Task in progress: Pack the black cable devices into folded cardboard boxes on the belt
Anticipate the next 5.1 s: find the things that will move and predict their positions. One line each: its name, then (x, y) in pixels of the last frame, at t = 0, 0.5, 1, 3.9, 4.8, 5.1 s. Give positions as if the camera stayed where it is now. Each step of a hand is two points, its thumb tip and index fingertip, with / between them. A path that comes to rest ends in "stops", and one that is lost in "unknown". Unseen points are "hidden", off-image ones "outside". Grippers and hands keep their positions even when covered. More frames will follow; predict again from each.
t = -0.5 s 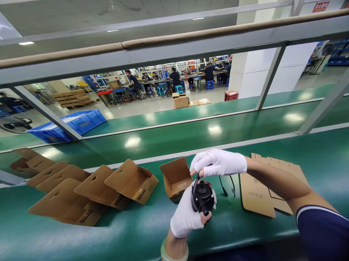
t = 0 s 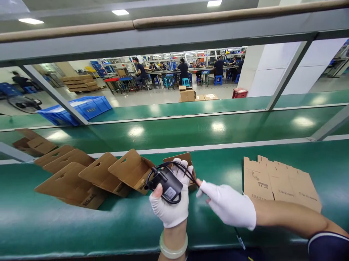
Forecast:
black device with cable: (166, 184) (168, 184) (171, 195) (192, 129) (185, 124) (185, 124)
brown cardboard box: (183, 167) (183, 167) (183, 167) (190, 127) (183, 124) (183, 124)
brown cardboard box: (275, 185) (275, 185) (275, 185) (280, 190) (242, 187) (226, 186)
left hand: (160, 184)/(170, 164) (180, 194)/(177, 172) (189, 198)/(170, 182) (183, 130)/(182, 131) (239, 189)/(225, 163) (220, 189)/(206, 157)
right hand: (210, 199)/(194, 182) (237, 203)/(220, 206) (184, 187)/(175, 175) (285, 165)/(294, 170) (259, 158)/(260, 153) (239, 163)/(237, 144)

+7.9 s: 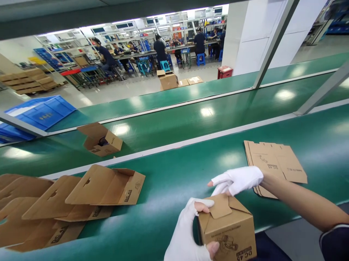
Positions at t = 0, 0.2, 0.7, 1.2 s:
brown cardboard box: (226, 228) (229, 232) (194, 204) (195, 176)
left hand: (217, 250)/(206, 212) (222, 252)/(213, 210) (167, 179)/(173, 175) (197, 210)/(168, 176)
right hand: (228, 200)/(207, 188) (225, 224)/(209, 204) (218, 208)/(204, 188) (209, 183)/(207, 189)

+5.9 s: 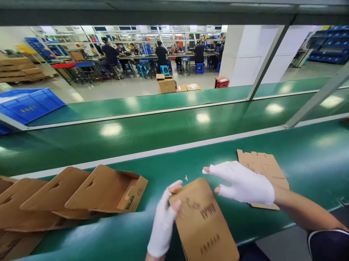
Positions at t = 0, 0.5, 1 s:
brown cardboard box: (203, 221) (189, 206) (179, 194)
left hand: (180, 199)/(181, 188) (189, 236)/(156, 192) (170, 220)/(145, 196)

